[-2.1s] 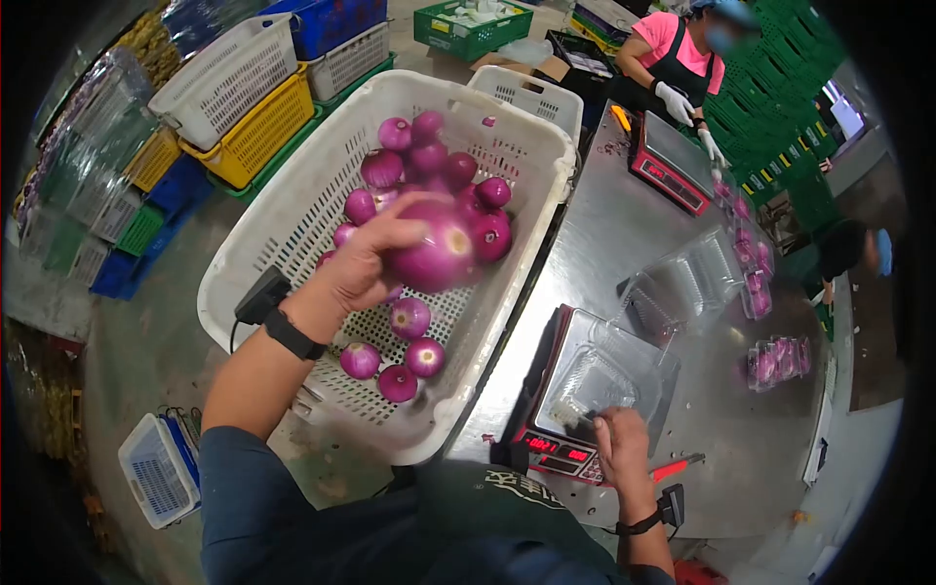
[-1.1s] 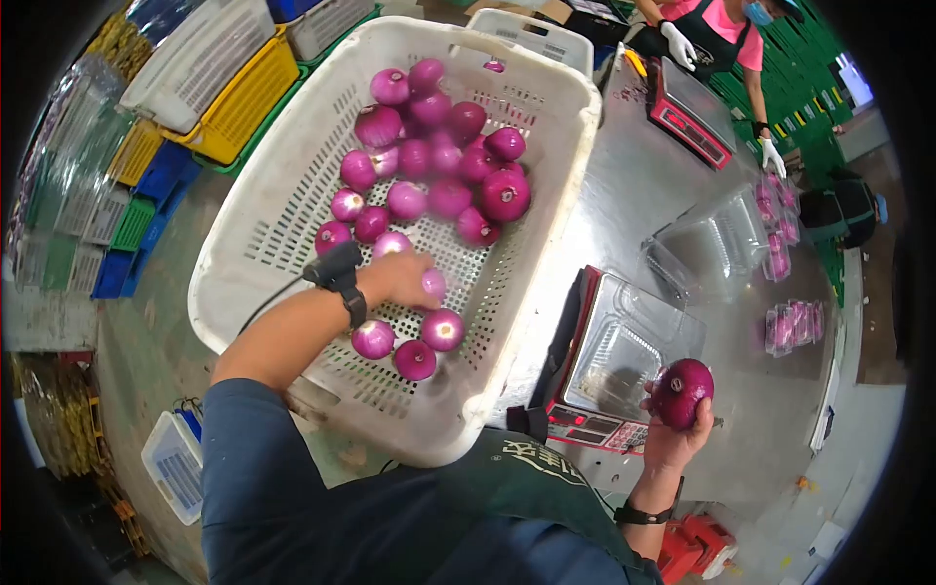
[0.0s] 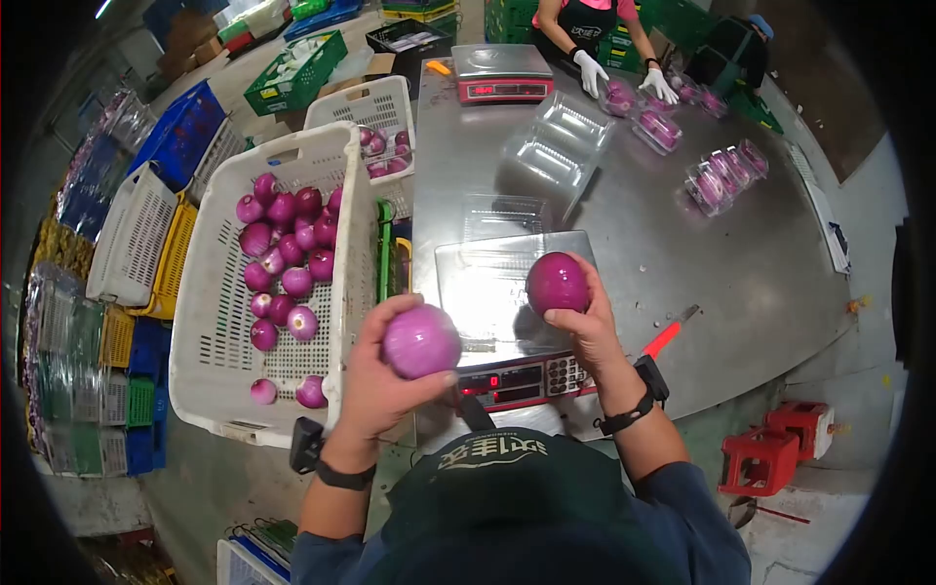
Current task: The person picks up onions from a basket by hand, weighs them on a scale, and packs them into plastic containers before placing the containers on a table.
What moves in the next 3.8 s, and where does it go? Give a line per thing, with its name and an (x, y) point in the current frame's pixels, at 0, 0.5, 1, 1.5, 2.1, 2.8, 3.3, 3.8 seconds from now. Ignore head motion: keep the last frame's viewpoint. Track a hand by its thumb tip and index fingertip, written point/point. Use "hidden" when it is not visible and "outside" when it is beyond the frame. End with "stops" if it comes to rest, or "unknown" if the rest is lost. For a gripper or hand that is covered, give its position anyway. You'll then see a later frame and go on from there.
dark red onion: (557, 284) (527, 299) (519, 306) (513, 306) (505, 310) (524, 306) (524, 306) (614, 305)
light purple onion: (421, 342) (488, 318) (474, 322) (475, 325) (475, 326) (483, 324) (483, 324) (583, 315)
clear plastic clamshell container: (505, 285) (505, 285) (505, 285) (505, 285) (505, 285) (502, 320) (523, 314) (599, 310)
left hand: (454, 378)/(415, 302) (498, 340)/(490, 294) (475, 345)/(451, 297) (481, 349)/(448, 308) (494, 341)/(474, 302) (453, 366)/(450, 360) (480, 358)/(472, 356) (564, 345)/(558, 342)
right hand: (548, 315)/(565, 255) (527, 327)/(550, 262) (542, 304)/(565, 268) (525, 333)/(526, 276) (522, 344)/(525, 289) (570, 351)/(557, 289) (582, 354)/(585, 330) (645, 319)/(641, 300)

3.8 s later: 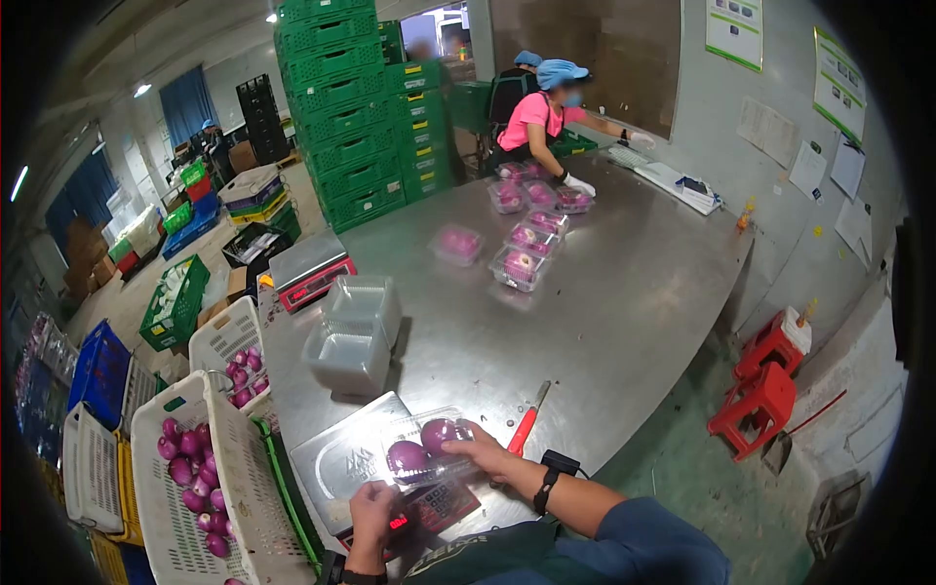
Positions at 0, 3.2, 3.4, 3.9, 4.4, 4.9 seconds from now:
clear plastic clamshell container: (424, 448) (499, 268) stops
light purple onion: (237, 528) (237, 528) (237, 528) (236, 528) (215, 494) (249, 475)
clear plastic clamshell container: hidden hidden (350, 392) (347, 472) stops

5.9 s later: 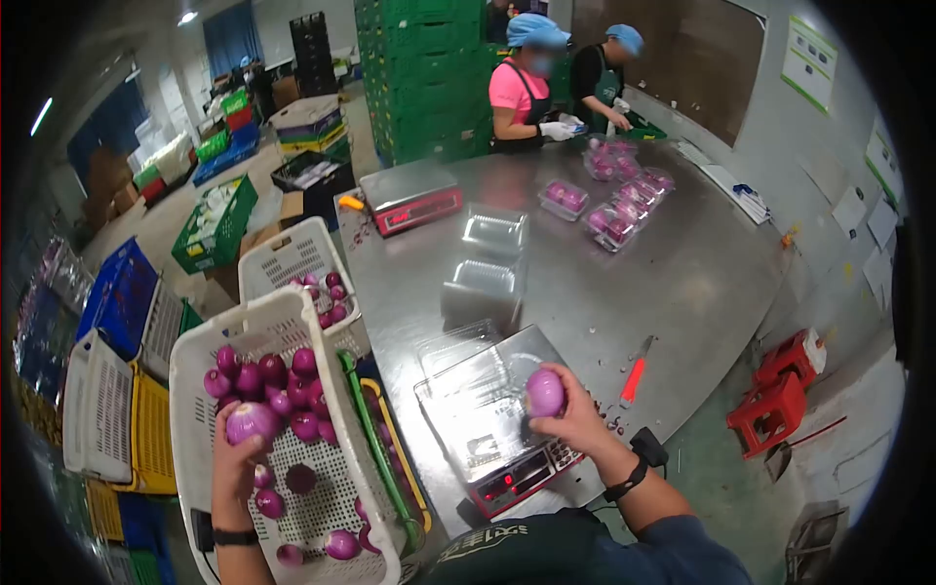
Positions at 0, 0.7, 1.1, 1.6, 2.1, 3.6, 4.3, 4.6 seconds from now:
light purple onion: (546, 392) (517, 413) stops
light purple onion: (252, 426) (471, 441) stops
clear plastic clamshell container: (480, 402) (480, 402) (480, 402) (480, 402) (480, 402) (487, 409) (499, 429) (520, 417)
left hand: (261, 439)/(241, 404) (522, 457)/(490, 424) (482, 459)/(449, 440) (452, 472)/(431, 464) (462, 475)/(446, 468) (467, 477)/(450, 471) (476, 474)/(471, 475) (501, 463)/(496, 463)
right hand: (532, 422)/(542, 365) (536, 431)/(519, 393) (545, 408)/(548, 382) (548, 379)/(549, 366) (535, 410)/(532, 396) (511, 354)/(516, 339) (563, 432)/(550, 407) (578, 422)/(571, 401)

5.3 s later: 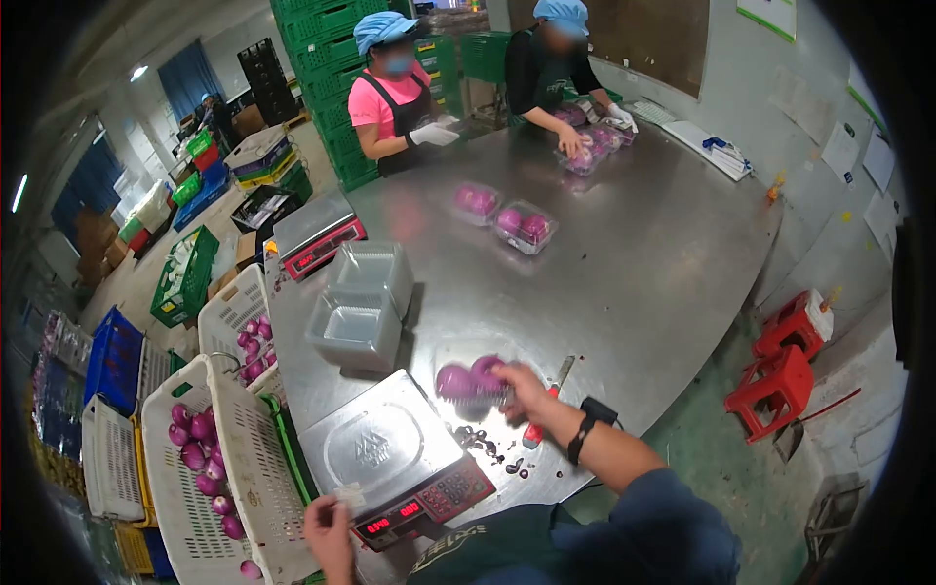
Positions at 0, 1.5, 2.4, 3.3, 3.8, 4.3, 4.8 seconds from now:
clear plastic clamshell container: (472, 385) (511, 249) stops
purple onion: (274, 561) (274, 561) (227, 518) (280, 476) (338, 465) (355, 458) (360, 474)
purple onion: hidden (294, 531) (294, 531) (294, 531) (241, 501) (218, 529) (333, 498)
clear plastic clamshell container: hidden (354, 321) (318, 389) (341, 461) stops
left hand: (342, 506)/(334, 500) (223, 554)/(216, 548) (222, 513)/(230, 507) (271, 526)/(266, 508) (243, 516)/(245, 490) (231, 555)/(200, 500) (340, 509)/(313, 485)
right hand: (495, 368)/(495, 370) (332, 335)/(350, 334) (321, 446)/(326, 446) (260, 492)/(272, 452) (320, 473)/(325, 457) (342, 488)/(334, 441) (360, 496)/(333, 462)

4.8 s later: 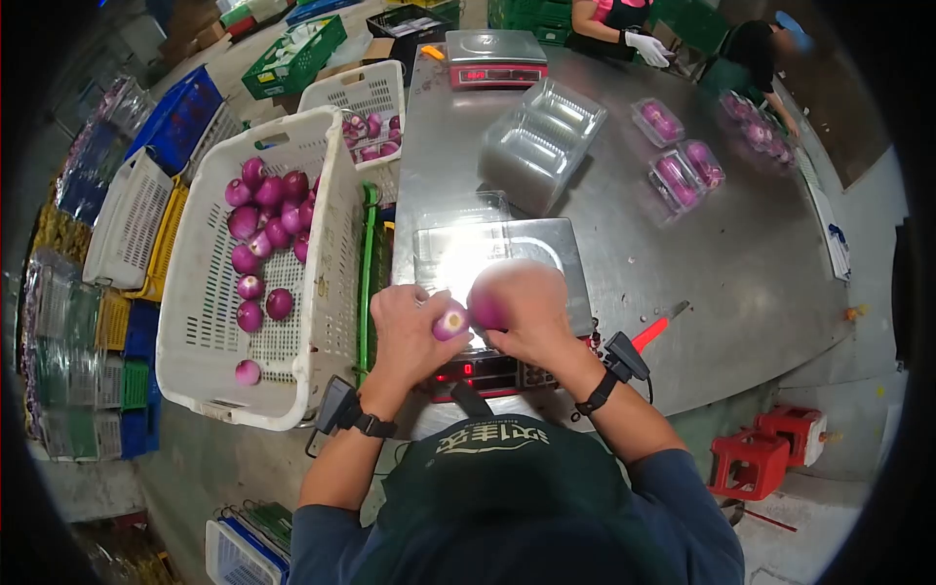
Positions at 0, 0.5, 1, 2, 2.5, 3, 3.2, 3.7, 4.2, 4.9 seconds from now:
clear plastic clamshell container: (702, 162) (702, 162) (702, 162) (702, 162) (702, 162) (729, 152) (742, 146) stops
clear plastic clamshell container: (676, 181) (676, 181) (676, 181) (676, 181) (676, 181) (706, 162) (724, 154) stops
purple onion: (491, 304) (492, 307) (562, 287) (664, 256) hidden hidden hidden hidden hidden hidden
purple onion: (448, 320) (443, 321) (443, 321) (637, 238) (668, 177) (687, 150) hidden hidden hidden hidden
clear plastic clamshell container: (465, 278) (469, 292) (474, 319) (631, 254) (659, 195) (679, 170) (709, 165) stops
clear plastic clamshell container: hidden hidden hidden hidden hidden hidden hidden (532, 148) (539, 146) (507, 198)
left hand: (459, 337)/(446, 295) (405, 343)/(388, 329) (415, 358)/(416, 352) (413, 314)/(398, 293) (326, 329)/(303, 344) (320, 333)/(301, 354) (324, 332)/(299, 350) (329, 341)/(300, 346) (329, 348)/(313, 347) (250, 301)/(242, 289)
right hand: (494, 329)/(492, 276) (523, 231)/(529, 226) (536, 353)/(526, 293) (673, 250)/(666, 254) (657, 216)/(663, 188) (681, 160)/(681, 148) (650, 136)/(651, 126) (515, 154)/(520, 161) (517, 167)/(521, 161) (488, 250)/(490, 254)

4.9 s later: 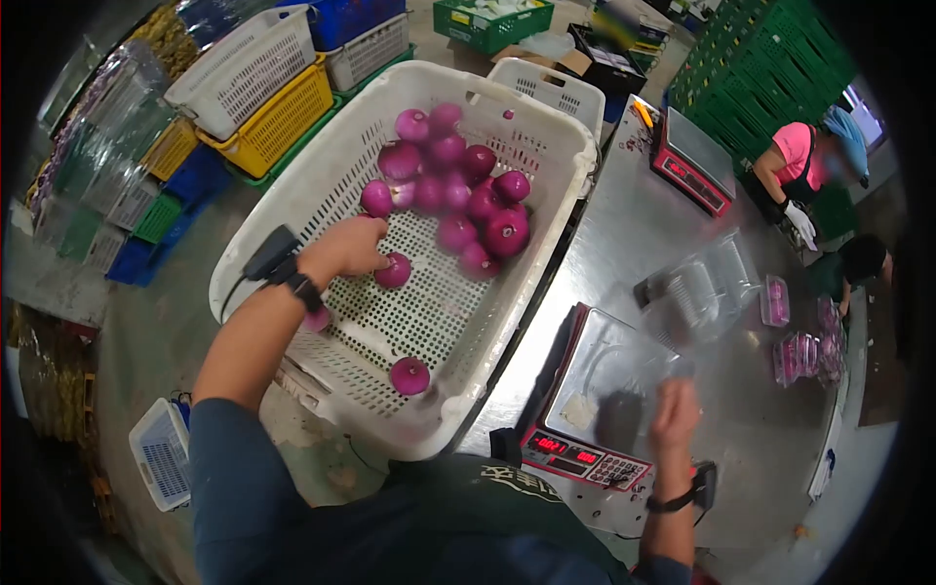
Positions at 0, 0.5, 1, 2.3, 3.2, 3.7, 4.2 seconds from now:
dark red onion: (392, 269) (418, 256) (565, 372) (661, 415) (639, 420) (636, 423) hidden
magenta onion: (409, 376) (409, 376) (409, 376) (502, 268) (609, 413) stops
clear plastic clamshell container: (676, 329) (617, 376) (617, 376) (617, 376) (617, 376) (623, 389) (635, 423)
left hand: (387, 269)/(379, 246) (413, 284)/(424, 239) (503, 309)/(495, 308) (553, 368)/(535, 229) (626, 445)/(645, 405) (577, 420)/(566, 395) (579, 437)/(577, 432)
right hand: (668, 389)/(666, 391) (603, 409)/(613, 399) (522, 393)/(587, 330) (653, 443)/(689, 403) (645, 441)/(675, 415) (693, 385)/(698, 375) (654, 476)/(680, 428)

